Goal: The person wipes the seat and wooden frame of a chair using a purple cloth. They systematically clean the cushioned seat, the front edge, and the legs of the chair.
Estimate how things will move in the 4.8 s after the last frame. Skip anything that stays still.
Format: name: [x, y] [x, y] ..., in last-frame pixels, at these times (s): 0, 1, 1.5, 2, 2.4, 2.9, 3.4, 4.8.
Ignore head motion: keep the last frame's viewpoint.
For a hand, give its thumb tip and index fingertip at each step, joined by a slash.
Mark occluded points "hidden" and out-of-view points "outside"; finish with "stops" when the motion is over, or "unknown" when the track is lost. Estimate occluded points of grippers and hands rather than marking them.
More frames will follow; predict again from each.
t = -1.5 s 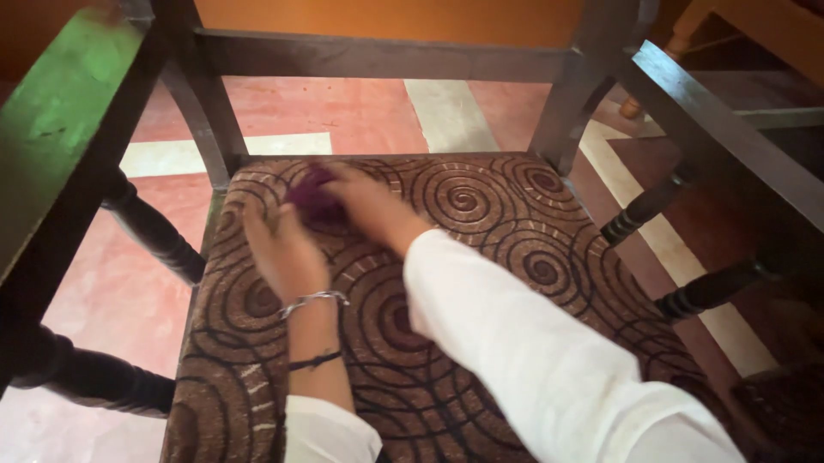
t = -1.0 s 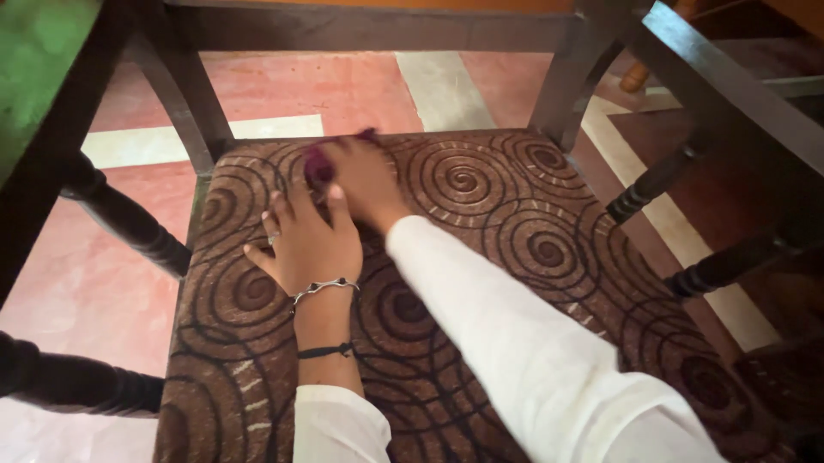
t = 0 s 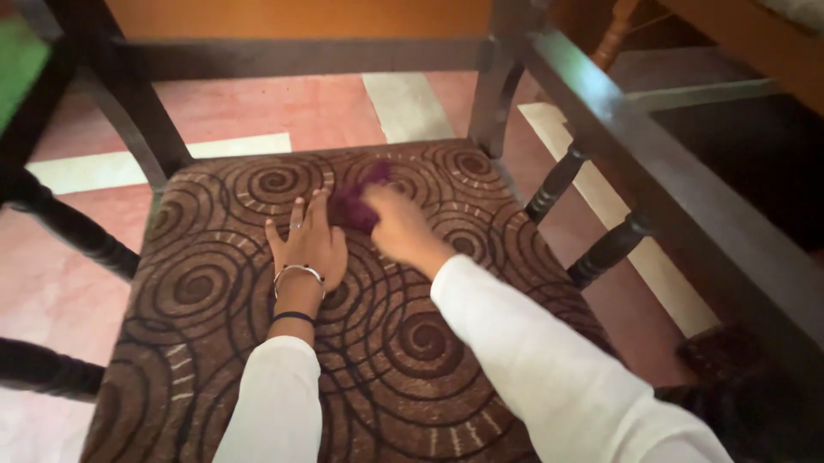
purple cloth: [360, 199] [494, 235] [462, 315] [566, 344] stops
brown spiral-patterned seat cushion: [350, 286] [350, 286] [350, 286] [350, 286] [350, 286] [350, 286] [350, 286] [361, 307]
left hand: [335, 226]/[322, 190] [401, 342]/[369, 294] [385, 333]/[351, 291] [303, 266]/[215, 258] [360, 297]/[333, 272] [342, 274]/[312, 260] [345, 271]/[315, 256] [508, 281]/[477, 245]
right hand: [382, 221]/[364, 197] [502, 249]/[492, 229] [471, 269]/[476, 225] [499, 246]/[522, 235] [454, 271]/[462, 246] [388, 270]/[389, 240] [399, 257]/[399, 254] [535, 239]/[535, 246]

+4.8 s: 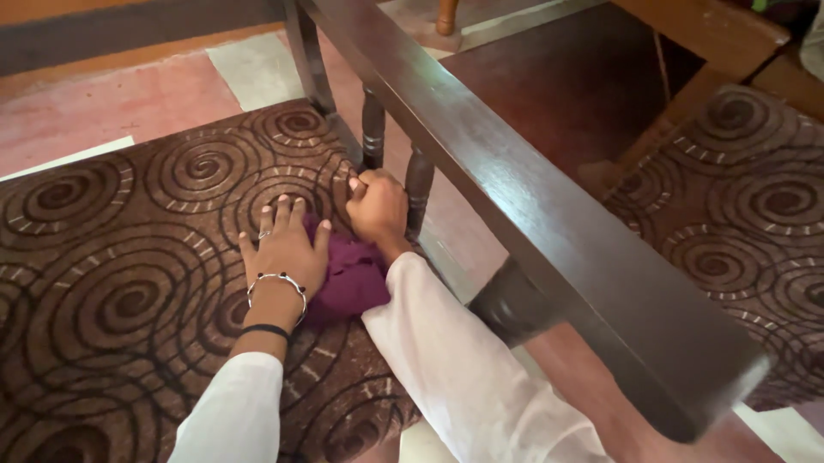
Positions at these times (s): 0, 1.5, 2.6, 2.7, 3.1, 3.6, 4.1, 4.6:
brown spiral-patterned seat cushion: [180, 289] [134, 288] [106, 362] [106, 362] [106, 362] [114, 357] [87, 360] [132, 334]
left hand: [324, 226]/[295, 200] [302, 203]/[286, 181] outside outside outside outside outside outside
right hand: [355, 180]/[359, 187] [340, 166]/[341, 162] [68, 369]/[78, 359] [71, 366]/[74, 358] [9, 432]/[21, 332] [7, 433]/[46, 336] [12, 423]/[46, 328] [16, 432]/[44, 340]

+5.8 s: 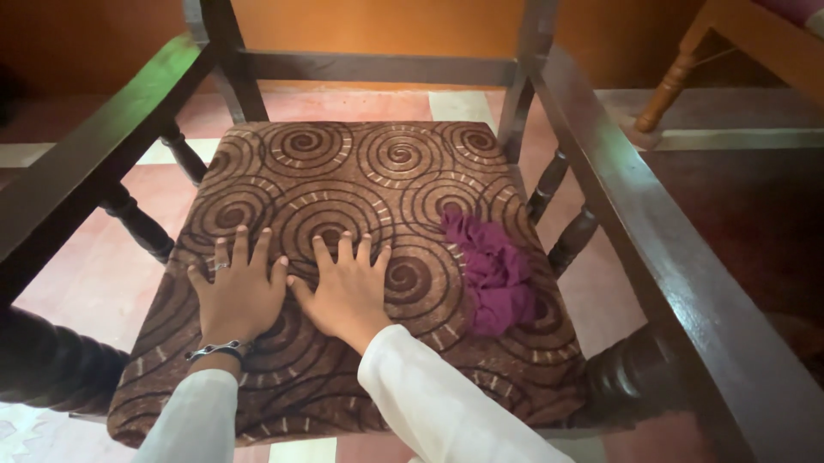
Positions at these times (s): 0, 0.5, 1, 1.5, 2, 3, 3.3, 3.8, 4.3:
left hand: [283, 263]/[262, 229] [276, 262]/[257, 229] [281, 234]/[244, 216] [336, 239]/[309, 203] [339, 216]/[333, 203] [407, 211]/[419, 205] [402, 211]/[419, 203] [417, 192]/[432, 182] [414, 197]/[427, 191]
right hand: [290, 282]/[320, 234] [289, 280]/[319, 234] [341, 221]/[360, 207] [414, 237]/[451, 203] [433, 221]/[439, 218] [408, 224]/[432, 206] [418, 222]/[425, 215] [429, 202]/[437, 200] [425, 205]/[432, 208]

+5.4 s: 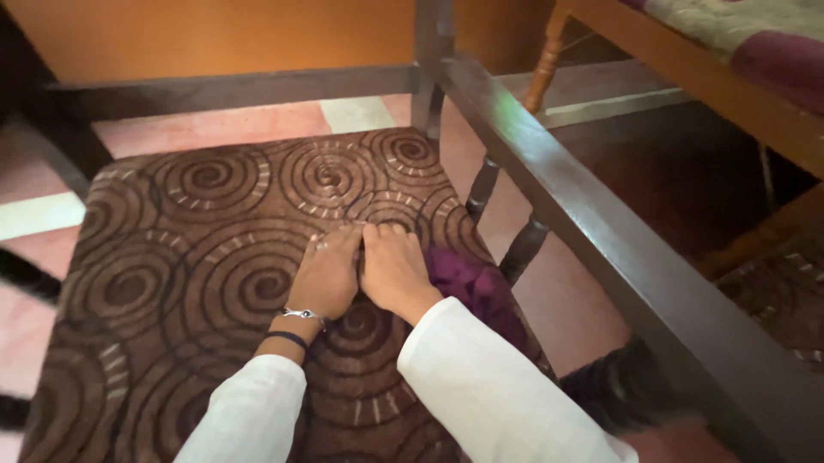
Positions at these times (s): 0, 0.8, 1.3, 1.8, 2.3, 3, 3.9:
left hand: [352, 253]/[360, 227] [361, 307]/[328, 272] [347, 331]/[321, 276] [336, 347]/[318, 292] [279, 405]/[239, 332] outside outside
right hand: [365, 259]/[367, 240] [359, 259]/[370, 246] [355, 258]/[365, 248] [356, 290]/[359, 267] [275, 364]/[256, 329] outside outside

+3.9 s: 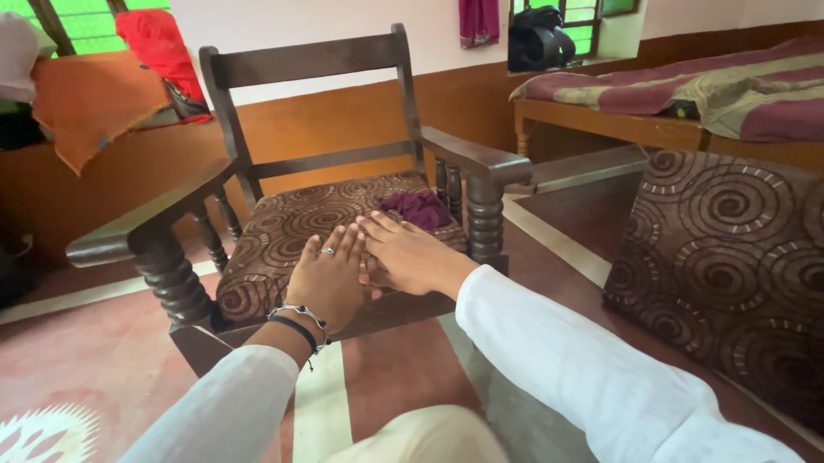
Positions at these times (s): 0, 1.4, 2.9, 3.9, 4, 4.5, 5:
purple cloth: [417, 208] [417, 208] [400, 233] [369, 236] [355, 244] [343, 248] [348, 240]
left hand: [372, 287]/[360, 232] [375, 272]/[367, 222] [300, 297]/[308, 285] [305, 291]/[295, 278] [295, 287]/[280, 269] [293, 298]/[277, 272] [334, 247]/[327, 222]
right hand: [368, 280]/[363, 231] [381, 264]/[373, 231] [408, 264]/[406, 264] [342, 285]/[343, 266] [322, 299]/[317, 274] [303, 298]/[301, 275] [336, 238]/[349, 218]

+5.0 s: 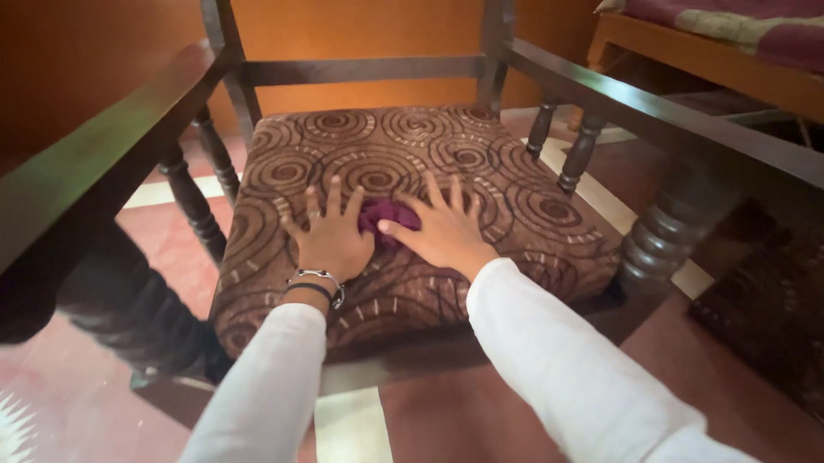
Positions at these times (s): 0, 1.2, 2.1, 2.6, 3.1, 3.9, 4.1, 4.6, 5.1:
purple cloth: [389, 223] [419, 233] [416, 204] [417, 252] [416, 298] [429, 341] [443, 409] [407, 386] [467, 369]
left hand: [368, 233]/[357, 188] [389, 175]/[376, 156] [394, 200]/[375, 172] [395, 274]/[388, 230] [383, 329]/[379, 272] [249, 355]/[256, 381] [361, 383]/[375, 362] [368, 361]/[386, 362] [387, 430]/[375, 396]
right hand: [380, 227]/[396, 189] [411, 175]/[417, 147] [418, 159]/[423, 150] [410, 262]/[437, 216] [428, 324]/[436, 274] [493, 302]/[472, 306] [435, 355]/[435, 329] [463, 317]/[486, 341] [541, 274]/[530, 286]

